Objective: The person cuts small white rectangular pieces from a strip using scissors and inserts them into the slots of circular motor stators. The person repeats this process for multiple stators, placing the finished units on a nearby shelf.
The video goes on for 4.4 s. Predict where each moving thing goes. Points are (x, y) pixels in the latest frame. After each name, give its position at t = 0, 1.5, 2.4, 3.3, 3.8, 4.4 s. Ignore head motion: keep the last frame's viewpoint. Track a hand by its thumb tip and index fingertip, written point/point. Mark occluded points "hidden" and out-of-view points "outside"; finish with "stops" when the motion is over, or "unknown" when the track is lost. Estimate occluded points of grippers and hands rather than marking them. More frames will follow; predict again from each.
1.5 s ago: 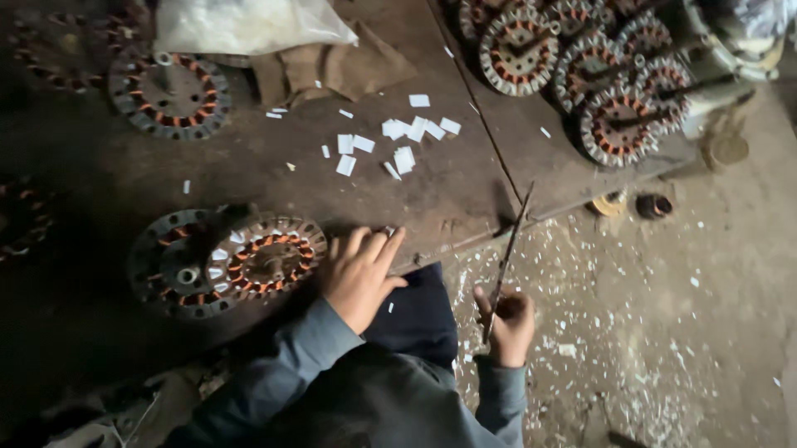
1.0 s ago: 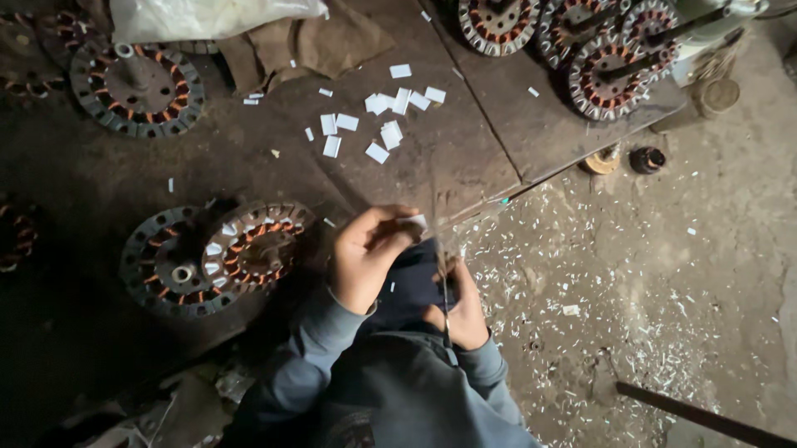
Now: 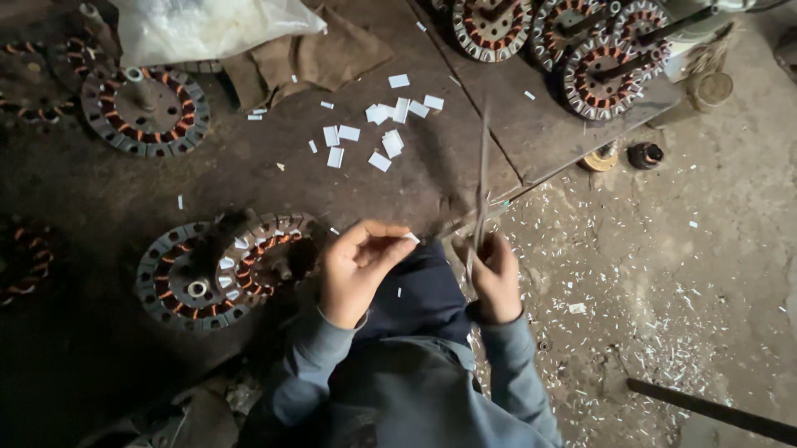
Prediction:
large metal scissors: (481, 205) (399, 174) (399, 174) (481, 171) (513, 220) (476, 251)
copper-wound stator with white slot inserts: (271, 258) (271, 258) (264, 275) (289, 265) stops
small white rectangular piece: (411, 238) (292, 265) (258, 249) hidden hidden hidden
small white rectangular piece: (380, 162) (380, 162) (380, 162) (380, 162) (442, 198) (473, 223)
left hand: (405, 246)/(403, 235) (257, 300)/(247, 284) (257, 262)/(233, 243) (407, 189)/(388, 159) (448, 201)/(446, 191) (457, 235)/(462, 218)
right hand: (459, 244)/(469, 249) (312, 272)/(307, 264) (268, 250)/(276, 221) (461, 211)/(484, 201) (495, 253)/(517, 253) (446, 302)/(471, 287)

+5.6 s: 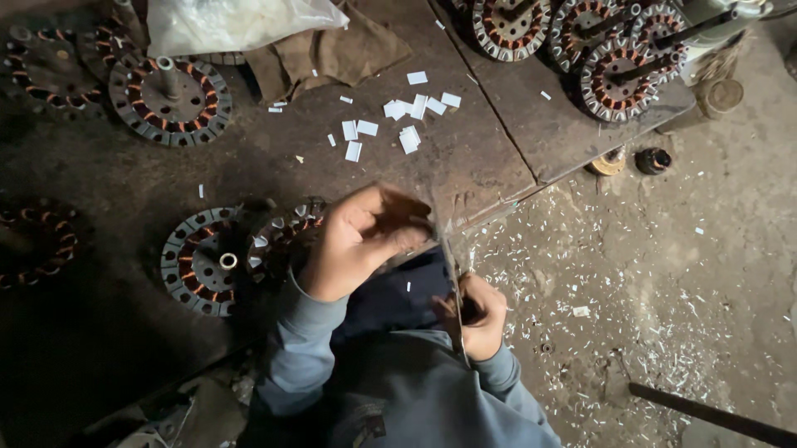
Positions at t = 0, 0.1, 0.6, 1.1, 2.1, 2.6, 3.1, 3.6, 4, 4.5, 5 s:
large metal scissors: (450, 264) (466, 259) (494, 168) (473, 158) (473, 158) (473, 158) (473, 158) (504, 162) (513, 185) (542, 214) (498, 243)
copper-wound stator with white slot inserts: (294, 240) (294, 240) (294, 240) (294, 240) (315, 232) (312, 238) (310, 240) (318, 238) stops
small white rectangular piece: (429, 213) (424, 213) (423, 220) (392, 246) (296, 207) (304, 210) hidden hidden hidden hidden hidden
small white rectangular piece: (354, 151) (354, 151) (354, 151) (354, 151) (354, 151) (354, 151) (354, 151) (394, 197) (426, 234) (449, 233) (470, 199)
left hand: (418, 235)/(417, 213) (421, 224)/(419, 205) (415, 225)/(415, 205) (378, 252)/(373, 251) (277, 213)/(275, 189) (291, 214)/(267, 204) (290, 212)/(271, 201) (423, 170)/(379, 129) (430, 258)/(444, 233) (457, 229)/(465, 221) (487, 202)/(489, 191)
right hand: (440, 300)/(459, 304) (446, 288)/(462, 293) (463, 209)/(475, 202) (401, 249)/(399, 243) (317, 209)/(323, 207) (318, 220)/(320, 194) (347, 219)/(353, 203) (476, 195)/(509, 186) (492, 238)/(517, 218) (577, 252)/(531, 224) (490, 278)/(479, 279)

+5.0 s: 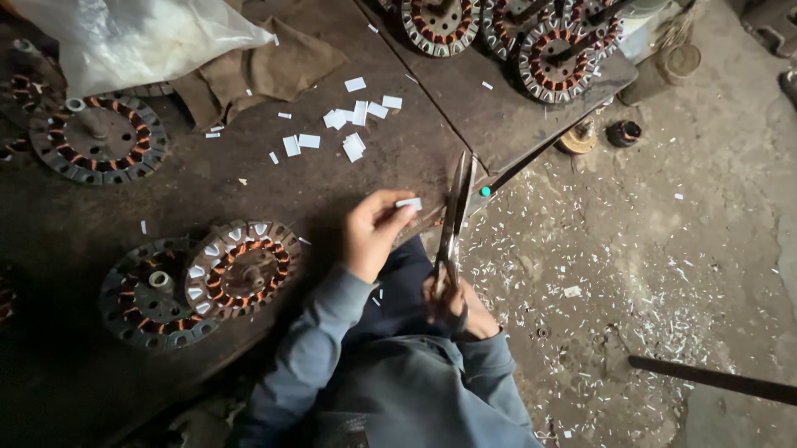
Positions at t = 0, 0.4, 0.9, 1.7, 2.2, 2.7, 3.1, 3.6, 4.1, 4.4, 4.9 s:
large metal scissors: (448, 243) (439, 252) (473, 256) (438, 166) (411, 148) stops
copper-wound stator with white slot inserts: (244, 269) (244, 269) (244, 269) (244, 269) (244, 269) (244, 269) (256, 265) (246, 262) (242, 259) (239, 246) (239, 238)
small white rectangular piece: (408, 204) (429, 199) (436, 204) (378, 213) (358, 232) (290, 286) hidden hidden hidden hidden hidden
left hand: (410, 209)/(411, 197) (427, 206)/(429, 192) (439, 212)/(440, 205) (373, 222)/(373, 211) (348, 243)/(352, 234) (282, 280)/(269, 286) (227, 239)/(213, 209) (262, 224)/(251, 195) (235, 199)/(215, 181) (215, 199)/(195, 190) (200, 197)/(185, 198)
right hand: (438, 282)/(432, 283) (413, 281)/(434, 284) (449, 282)/(458, 287) (415, 223)/(425, 186) (364, 238)/(365, 231) (294, 301)/(289, 278) (265, 240)/(268, 239) (255, 232)/(257, 217) (225, 248)/(220, 240) (220, 229)/(217, 217) (227, 237)/(216, 222)

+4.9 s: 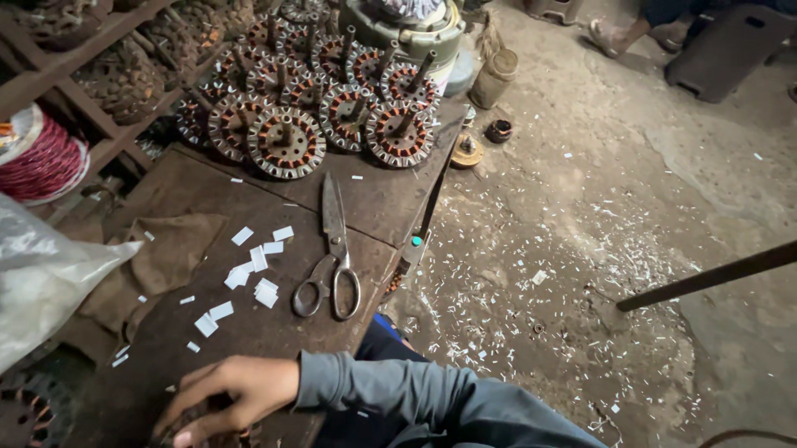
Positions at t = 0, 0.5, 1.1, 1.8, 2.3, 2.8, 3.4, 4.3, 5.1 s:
large metal scissors: (335, 251) (335, 251) (335, 251) (332, 254) (363, 268) (361, 339) (360, 360) (363, 343) (309, 270)
copper-wound stator with white slot inserts: (209, 429) (193, 418) outside outside stops
small white rectangular piece: (267, 292) (267, 292) (267, 292) (267, 292) (252, 271) (297, 304) (317, 344) (314, 352) (292, 387)
left hand: (151, 412)/(134, 423) (169, 397)/(158, 409) outside (238, 344)/(209, 331) (264, 281)/(246, 266) (295, 313)/(289, 302) (313, 357)/(306, 346) (314, 360)/(307, 354) (284, 407)/(283, 399)
right hand: (192, 442)/(175, 433) (183, 439)/(156, 427) outside (320, 298)/(341, 271) (366, 317)/(385, 292) (395, 397)/(372, 356) (360, 415)/(374, 388) (376, 383)/(394, 375) (302, 389)/(296, 382)

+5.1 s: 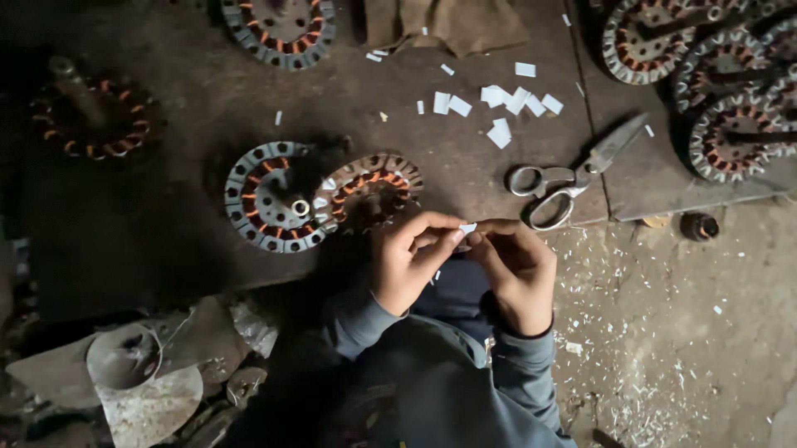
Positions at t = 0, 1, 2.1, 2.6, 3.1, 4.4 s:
large metal scissors: (578, 178) (578, 178) (578, 178) (590, 167) (577, 208) (530, 248)
copper-wound stator with white slot inserts: (369, 194) (348, 194) (356, 187) (364, 187) stops
small white rectangular piece: (467, 229) (324, 169) (327, 159) hidden hidden hidden
small white rectangular piece: (460, 106) (460, 106) (460, 106) (460, 106) hidden (570, 209)
left hand: (456, 236)/(458, 229) (299, 181)/(283, 147) (327, 169)/(316, 148) (477, 217)/(483, 183) (488, 123)/(488, 113) (559, 224)/(570, 209)
right hand: (478, 242)/(477, 230) (350, 182)/(355, 167) (349, 163)/(348, 138) (538, 176)/(576, 178) (553, 248)/(578, 248) (511, 286)/(529, 297)

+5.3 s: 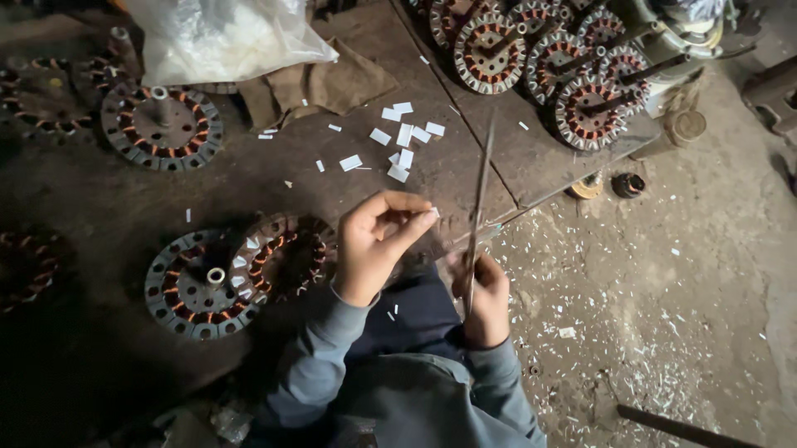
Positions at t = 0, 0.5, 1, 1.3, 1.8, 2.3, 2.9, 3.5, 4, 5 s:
large metal scissors: (474, 230) (474, 180) (474, 180) (474, 180) (474, 180) (474, 180) (474, 180) (484, 205) (468, 261) (448, 292)
small white rectangular piece: (433, 212) (428, 229) (374, 271) (316, 311) hidden hidden hidden hidden hidden hidden
small white rectangular piece: (350, 162) (350, 162) (350, 162) (350, 162) (350, 162) (350, 162) (350, 162) (384, 205) (416, 247) (428, 249)
left hand: (428, 218)/(425, 205) (416, 236)/(419, 223) (363, 279)/(347, 289) (303, 306)/(290, 312) (222, 243)/(215, 216) (250, 248)/(230, 235) (264, 246)/(248, 237) (412, 245)/(382, 213) (414, 264)/(411, 260) (446, 264)/(441, 250)
right hand: (454, 269)/(458, 269) (445, 238)/(443, 226) (376, 272)/(375, 267) (313, 321)/(307, 301) (261, 230)/(269, 228) (261, 241)/(262, 219) (360, 236)/(358, 218) (468, 250)/(493, 241) (453, 311)/(449, 290) (444, 335)/(452, 337)

